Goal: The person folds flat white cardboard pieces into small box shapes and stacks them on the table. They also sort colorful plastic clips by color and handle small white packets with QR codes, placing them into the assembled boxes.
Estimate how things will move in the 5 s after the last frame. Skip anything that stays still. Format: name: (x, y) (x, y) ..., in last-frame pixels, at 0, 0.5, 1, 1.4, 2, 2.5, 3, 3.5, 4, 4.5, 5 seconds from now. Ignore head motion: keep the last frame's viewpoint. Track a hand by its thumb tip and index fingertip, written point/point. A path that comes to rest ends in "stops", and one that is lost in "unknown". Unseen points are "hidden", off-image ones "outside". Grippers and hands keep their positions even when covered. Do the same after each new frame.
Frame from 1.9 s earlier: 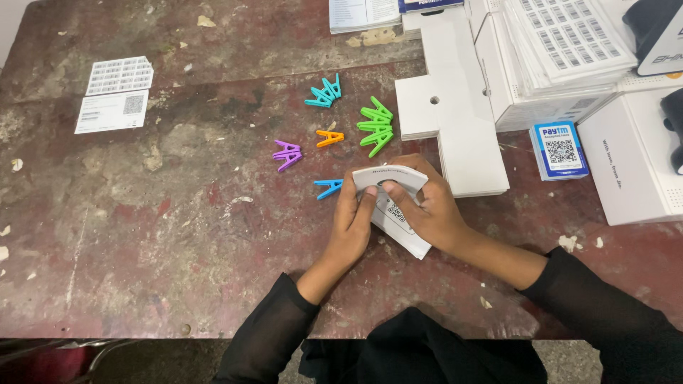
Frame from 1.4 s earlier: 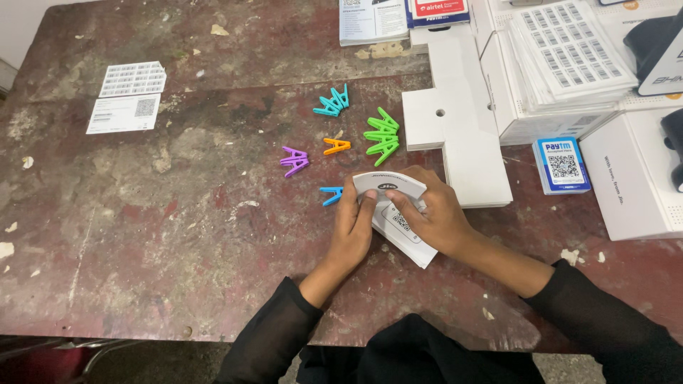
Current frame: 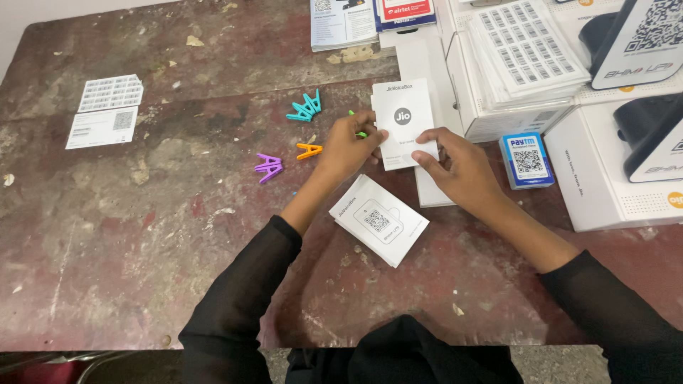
white Jio logo leaflet: (403, 123) (424, 107) (435, 110) stops
white QR code leaflet: (379, 221) (379, 221) (379, 221) (379, 221) (379, 221) (379, 221) (379, 221) (379, 221) (378, 222) (381, 219) (411, 196)
left hand: (384, 134)/(385, 121) (405, 114)/(401, 99) (417, 116)/(411, 105) (402, 149)/(378, 87) (398, 158)/(394, 86) (382, 146)/(378, 86) (368, 205)/(356, 172) (363, 207)/(353, 180) (357, 208)/(353, 182) (354, 200)/(350, 188) (359, 204)/(330, 164)
right hand: (415, 156)/(421, 140) (436, 157)/(443, 152) (411, 200)/(419, 164) (409, 203)/(417, 167) (408, 199)/(417, 166) (419, 186)/(416, 164) (386, 233)/(395, 193) (390, 232)/(397, 192) (389, 232)/(394, 193) (394, 224)/(394, 198) (430, 188)/(425, 182)

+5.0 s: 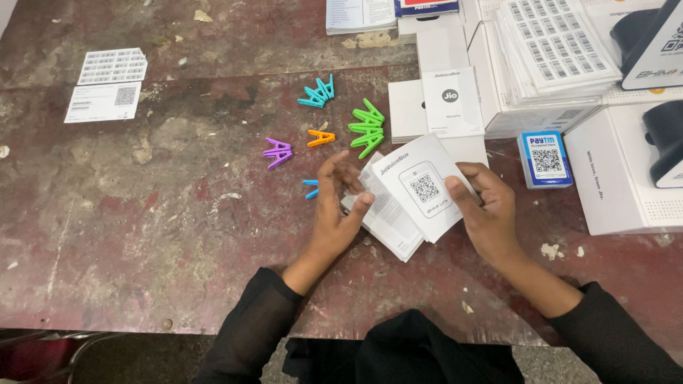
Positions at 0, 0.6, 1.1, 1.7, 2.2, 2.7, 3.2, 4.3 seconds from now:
white QR code leaflet: (425, 188) (404, 197) (403, 197) (402, 206) (401, 211) (401, 199) (401, 167) (449, 99)
left hand: (373, 194)/(344, 151) (383, 212)/(386, 196) (384, 208)/(371, 186) (389, 211)/(382, 189) (382, 211)/(376, 199) (381, 205)/(376, 189) (376, 187)/(370, 164) (427, 104)/(421, 83)
right hand: (449, 181)/(443, 174) (427, 209)/(440, 171) (421, 209)/(421, 196) (418, 213)/(417, 200) (419, 215)/(414, 201) (416, 213)/(422, 206) (429, 192)/(440, 168) (469, 151)/(468, 136)

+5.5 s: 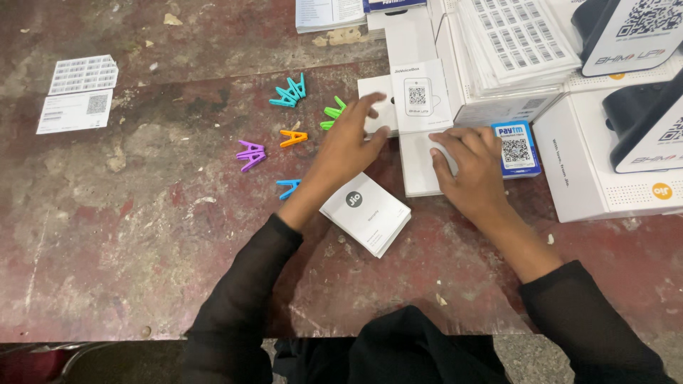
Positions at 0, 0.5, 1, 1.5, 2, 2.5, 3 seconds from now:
white Jio logo leaflet: (365, 210) (365, 210) (354, 210) (363, 205) (364, 204) (366, 206) (389, 179)
left hand: (384, 133)/(380, 97) (321, 173)/(326, 166) (324, 171)/(329, 174) (317, 167)/(331, 170) (324, 171)/(330, 174) (334, 189)/(336, 175) (342, 191)/(337, 167)
right hand: (432, 154)/(432, 138) (373, 249)/(371, 208) (372, 250)/(359, 223) (403, 206)/(390, 205) (384, 239)/(370, 222) (387, 220)/(385, 187) (421, 179)/(418, 159)

